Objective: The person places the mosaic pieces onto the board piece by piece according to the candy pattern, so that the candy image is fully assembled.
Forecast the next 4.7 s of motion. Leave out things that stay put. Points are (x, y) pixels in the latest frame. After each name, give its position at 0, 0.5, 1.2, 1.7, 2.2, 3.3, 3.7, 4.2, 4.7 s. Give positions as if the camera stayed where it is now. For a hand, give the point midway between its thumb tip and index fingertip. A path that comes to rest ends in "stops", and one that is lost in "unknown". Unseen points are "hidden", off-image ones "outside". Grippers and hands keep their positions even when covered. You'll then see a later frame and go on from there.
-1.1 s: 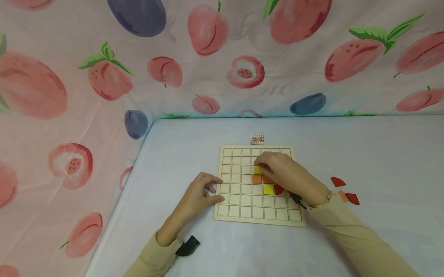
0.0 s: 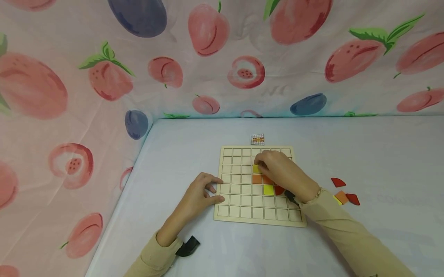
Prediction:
right hand: (257, 166) (257, 166) (256, 168) (258, 168) (270, 170) (306, 182) (317, 189) (326, 196) (330, 205)

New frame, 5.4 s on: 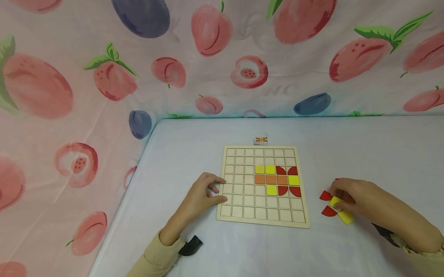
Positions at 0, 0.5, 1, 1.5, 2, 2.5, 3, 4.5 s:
yellow square tile: (336, 202) (325, 198) (307, 193) (293, 191) (285, 189) (273, 187) (261, 187) (259, 190)
right hand: (332, 204) (322, 200) (305, 197) (291, 193) (284, 192) (274, 187) (260, 186) (259, 189)

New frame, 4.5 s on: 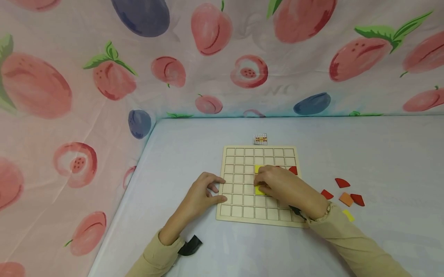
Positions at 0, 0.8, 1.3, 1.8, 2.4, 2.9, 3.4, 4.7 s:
red quarter-circle tile: (327, 195) (327, 195) (327, 195) (327, 195) (327, 195) (327, 195) (326, 195) (313, 189)
right hand: (259, 189) (274, 189) (285, 190) (299, 190) (309, 194) (317, 196) (323, 200) (308, 193)

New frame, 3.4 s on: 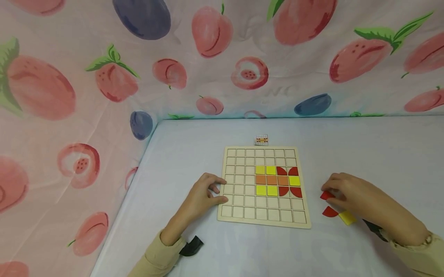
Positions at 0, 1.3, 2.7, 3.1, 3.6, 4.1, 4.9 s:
red quarter-circle tile: (327, 195) (314, 190) (275, 176) (266, 170) (258, 170) (254, 169) (252, 166)
right hand: (324, 201) (309, 194) (275, 179) (266, 173) (257, 171) (252, 171) (251, 167)

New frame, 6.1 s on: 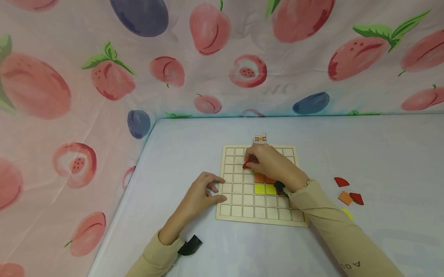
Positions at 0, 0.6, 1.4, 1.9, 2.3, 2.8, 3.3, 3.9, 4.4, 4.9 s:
right hand: (247, 166) (249, 168) (254, 168) (268, 170) (279, 173) (292, 176) (304, 182) (307, 193) (314, 206) (319, 207)

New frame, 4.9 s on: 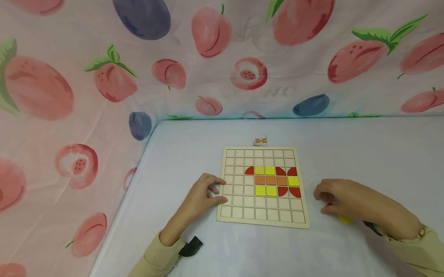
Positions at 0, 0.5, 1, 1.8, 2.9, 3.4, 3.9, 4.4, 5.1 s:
red quarter-circle tile: (330, 208) (329, 207) (319, 197) (299, 184) (271, 183) (259, 184) (251, 187) (249, 188) (250, 192)
right hand: (320, 208) (323, 209) (317, 203) (298, 188) (269, 186) (259, 187) (252, 190) (249, 190) (249, 198)

